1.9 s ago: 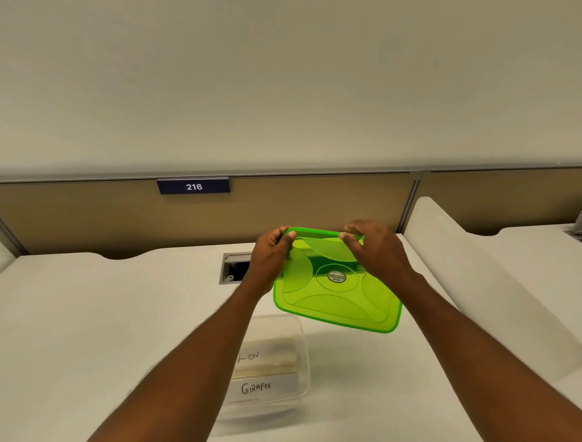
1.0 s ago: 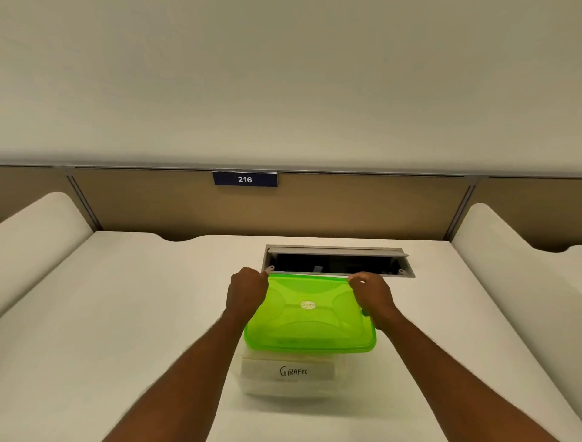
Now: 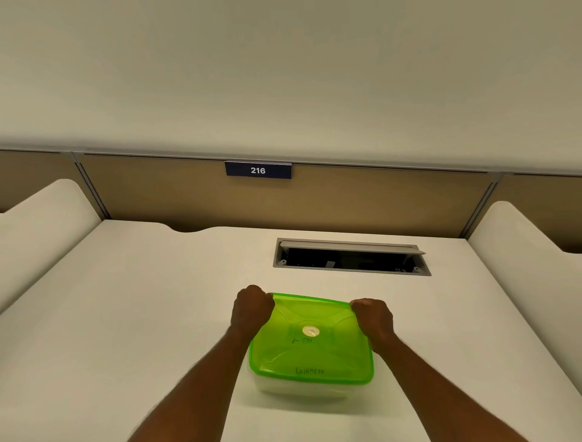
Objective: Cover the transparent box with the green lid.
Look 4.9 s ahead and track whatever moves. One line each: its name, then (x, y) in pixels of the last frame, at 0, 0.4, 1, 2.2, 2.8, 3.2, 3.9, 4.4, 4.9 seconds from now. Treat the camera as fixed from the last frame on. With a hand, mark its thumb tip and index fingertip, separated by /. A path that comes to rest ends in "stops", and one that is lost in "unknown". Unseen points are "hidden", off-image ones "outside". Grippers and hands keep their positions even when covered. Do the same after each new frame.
transparent plastic box with paper labels: (306, 354) (306, 354) (306, 354) (306, 357) (307, 356) (308, 352) (306, 351) (307, 343) (307, 342)
left hand: (268, 291)/(262, 304) (265, 296)/(258, 305) (266, 299)/(269, 307) (266, 293)/(263, 318) (268, 298)/(256, 313) (267, 297)/(260, 315) (270, 295)/(266, 320) (251, 306)/(247, 328) (253, 310)/(249, 332)
right hand: (353, 304)/(354, 313) (352, 302)/(346, 303) (351, 304)/(342, 304) (354, 303)/(356, 323) (356, 308)/(353, 330) (365, 323)/(356, 339) (362, 328)/(358, 348) (362, 322)/(356, 341) (363, 323)/(355, 339)

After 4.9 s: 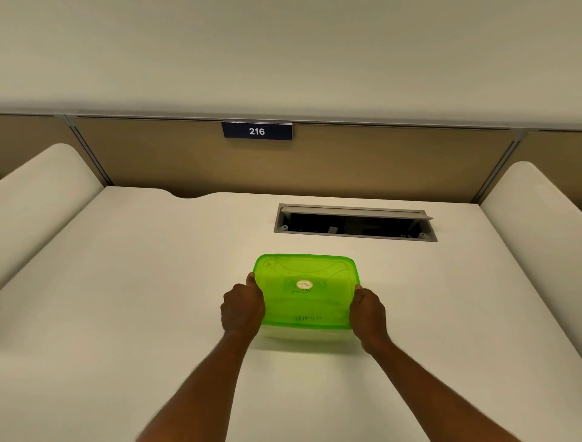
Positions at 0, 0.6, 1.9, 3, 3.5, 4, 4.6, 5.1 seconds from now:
green plastic lid: (306, 290) (305, 291) (305, 287) (306, 287) (306, 287) (307, 288) (350, 255) (363, 243)
transparent plastic box with paper labels: (306, 304) (305, 305) (305, 301) (306, 296) (306, 296) (306, 298) (350, 270) (363, 256)
left hand: (249, 272)/(246, 294) (248, 273)/(247, 301) (259, 255)/(248, 271) (259, 257)/(260, 261) (264, 238)/(259, 256) (261, 245)/(254, 269) (307, 231)/(304, 233) (320, 221)/(315, 232)
right hand: (361, 287)/(352, 302) (362, 287)/(354, 303) (356, 264)/(356, 285) (347, 249)/(345, 257) (336, 265)/(343, 266) (346, 258)/(347, 273) (398, 232)/(401, 249) (403, 223)/(410, 239)

